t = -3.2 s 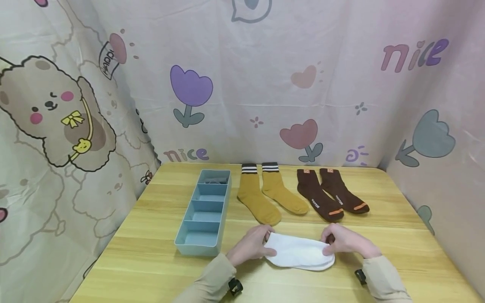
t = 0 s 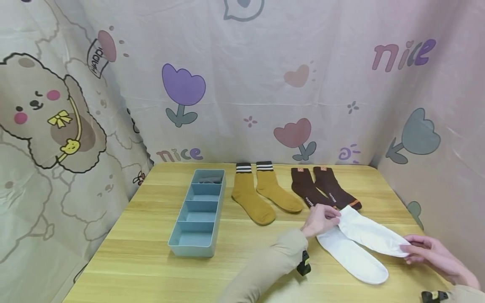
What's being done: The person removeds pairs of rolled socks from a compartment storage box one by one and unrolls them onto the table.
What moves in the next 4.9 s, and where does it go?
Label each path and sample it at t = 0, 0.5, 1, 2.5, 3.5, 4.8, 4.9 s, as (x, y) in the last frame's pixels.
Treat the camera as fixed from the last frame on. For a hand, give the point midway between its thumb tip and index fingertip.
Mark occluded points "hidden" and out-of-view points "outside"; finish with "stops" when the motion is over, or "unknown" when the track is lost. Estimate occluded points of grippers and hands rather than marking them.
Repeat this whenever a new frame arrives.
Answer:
white ankle sock: (373, 235) (379, 241) stops
blue compartment storage box: (199, 213) (199, 213) (199, 213) (199, 213) (201, 214) (204, 225) (204, 225)
left hand: (337, 221) (348, 232) (344, 227) (228, 184) (179, 204) (179, 226) (179, 226)

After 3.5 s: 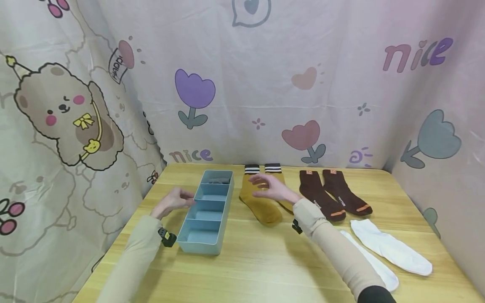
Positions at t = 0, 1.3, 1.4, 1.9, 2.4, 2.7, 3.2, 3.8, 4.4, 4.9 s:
gray ankle sock: (219, 180) (218, 187) (218, 187) (216, 187) (217, 186) (218, 184) (217, 179) (244, 213) (269, 237) (276, 244)
blue compartment storage box: (208, 212) (211, 223) (210, 223) (210, 223) (209, 223) (210, 222) (204, 218) stops
left hand: (188, 202) (187, 223) (187, 223) (187, 223) (187, 223) (186, 222) (180, 216) (190, 209) (252, 247) (260, 248)
right hand: (246, 188) (211, 189) (210, 190) (210, 192) (211, 191) (210, 183) (211, 179) (236, 212) (265, 238) (271, 245)

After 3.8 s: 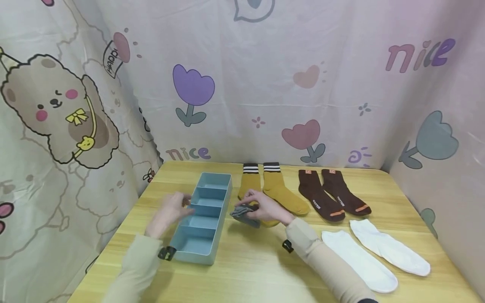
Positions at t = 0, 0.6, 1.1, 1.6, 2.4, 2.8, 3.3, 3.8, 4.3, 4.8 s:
gray ankle sock: (244, 214) (269, 238) (276, 245) (279, 248) (283, 258) (282, 259) (282, 260) (279, 262) stops
left hand: (189, 209) (252, 248) (260, 249) (263, 253) (270, 262) (275, 266) (270, 271) (267, 274) (265, 274) (262, 274)
right hand: (235, 213) (265, 239) (271, 246) (278, 244) (281, 251) (281, 251) (281, 251) (280, 253) (283, 248) (282, 240)

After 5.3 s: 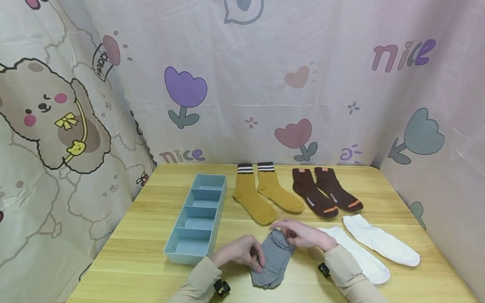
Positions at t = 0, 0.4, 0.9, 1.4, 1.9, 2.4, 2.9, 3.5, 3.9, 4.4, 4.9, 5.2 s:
gray ankle sock: (274, 258) (275, 258) (276, 257) (276, 256) (273, 255) (271, 254) (267, 252) (262, 251) (259, 250) (254, 251) (257, 251) (260, 250)
gray ankle sock: (277, 280) (277, 281) (276, 281) (275, 283) (269, 276) (264, 273) (261, 268) (255, 266) (252, 267) (249, 270) (254, 268) (254, 268)
left hand: (257, 273) (257, 273) (257, 273) (255, 274) (248, 267) (251, 261) (245, 245) (238, 236) (236, 234) (235, 232) (238, 233) (240, 231)
right hand: (277, 237) (279, 241) (277, 245) (282, 240) (288, 243) (288, 250) (288, 261) (282, 270) (277, 270) (270, 274) (273, 276) (280, 273)

